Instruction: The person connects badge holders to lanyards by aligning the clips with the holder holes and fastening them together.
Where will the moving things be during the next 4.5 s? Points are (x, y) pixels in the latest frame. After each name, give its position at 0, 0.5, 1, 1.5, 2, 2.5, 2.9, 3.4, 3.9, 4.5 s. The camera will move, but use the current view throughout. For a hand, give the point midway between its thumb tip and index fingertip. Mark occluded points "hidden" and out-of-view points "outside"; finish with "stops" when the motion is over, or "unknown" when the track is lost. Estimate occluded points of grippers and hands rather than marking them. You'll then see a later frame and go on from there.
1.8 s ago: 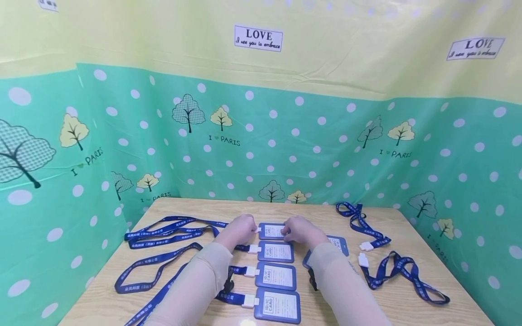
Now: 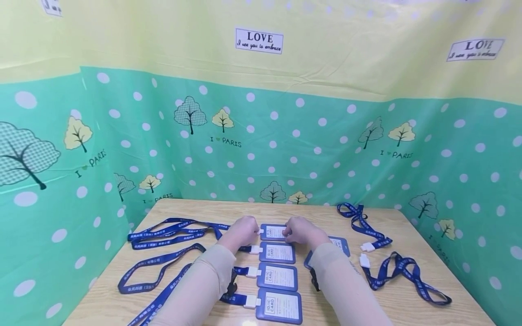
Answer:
left hand: (253, 236) (253, 237) (255, 229) (261, 213) (271, 208) (280, 211) (290, 217) (299, 225) (306, 232) (313, 243)
right hand: (281, 241) (281, 240) (282, 233) (284, 218) (295, 207) (311, 209) (323, 215) (337, 219) (349, 222) (357, 233)

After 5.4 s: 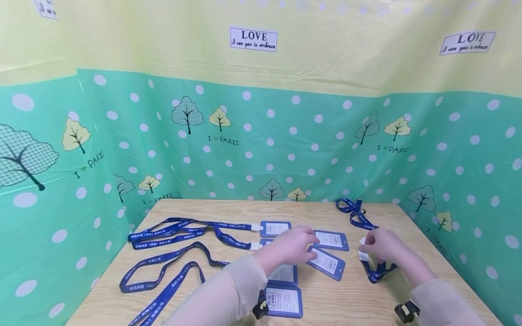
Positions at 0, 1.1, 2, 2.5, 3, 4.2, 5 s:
blue lanyard with white clip: (383, 271) (406, 262) (410, 262) (408, 262) (409, 262) (418, 266) (420, 266)
left hand: (317, 252) (322, 260) (321, 261) (320, 263) (319, 265) (316, 266) (317, 252)
right hand: (363, 252) (362, 258) (362, 260) (360, 263) (359, 268) (359, 276) (359, 276)

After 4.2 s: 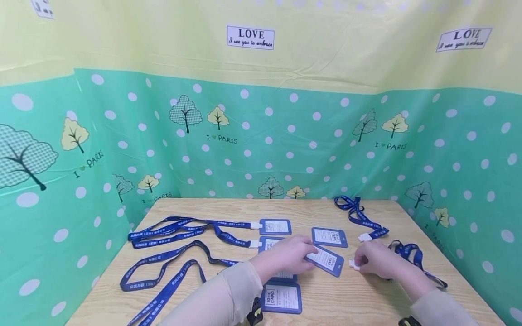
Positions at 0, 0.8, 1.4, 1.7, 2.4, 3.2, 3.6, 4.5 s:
left hand: (315, 262) (315, 248) (321, 253) (324, 256) (322, 268) (318, 273) (317, 275) (315, 277)

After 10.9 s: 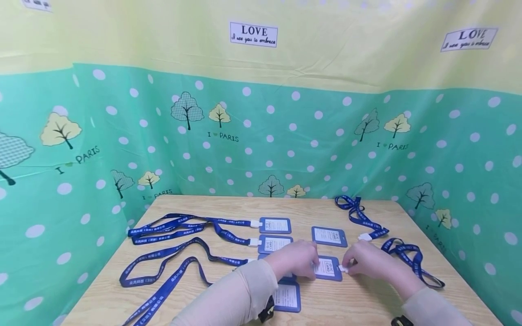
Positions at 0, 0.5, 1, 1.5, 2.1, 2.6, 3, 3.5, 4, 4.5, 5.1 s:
blue lanyard with white clip: (409, 258) (410, 257) (408, 256) (409, 256) (409, 255) (412, 258) (410, 258) (413, 262) (395, 258) stops
left hand: (316, 276) (317, 276) (316, 275) (316, 275) (317, 276) (316, 275) (317, 276) (317, 275) (322, 252) (318, 227) (321, 218)
right hand: (344, 274) (344, 274) (344, 274) (343, 274) (341, 275) (341, 276) (340, 276) (341, 274) (343, 249) (344, 229) (350, 218)

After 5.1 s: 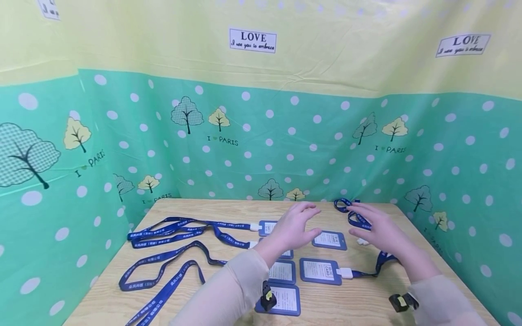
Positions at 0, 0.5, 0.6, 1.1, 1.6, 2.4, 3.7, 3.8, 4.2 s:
left hand: (320, 220) (324, 221) (324, 221) (325, 224) (325, 228) (326, 232) (321, 236) (320, 237) (318, 240)
right hand: (348, 220) (356, 220) (357, 221) (360, 226) (363, 237) (363, 241) (359, 248) (358, 249) (355, 252)

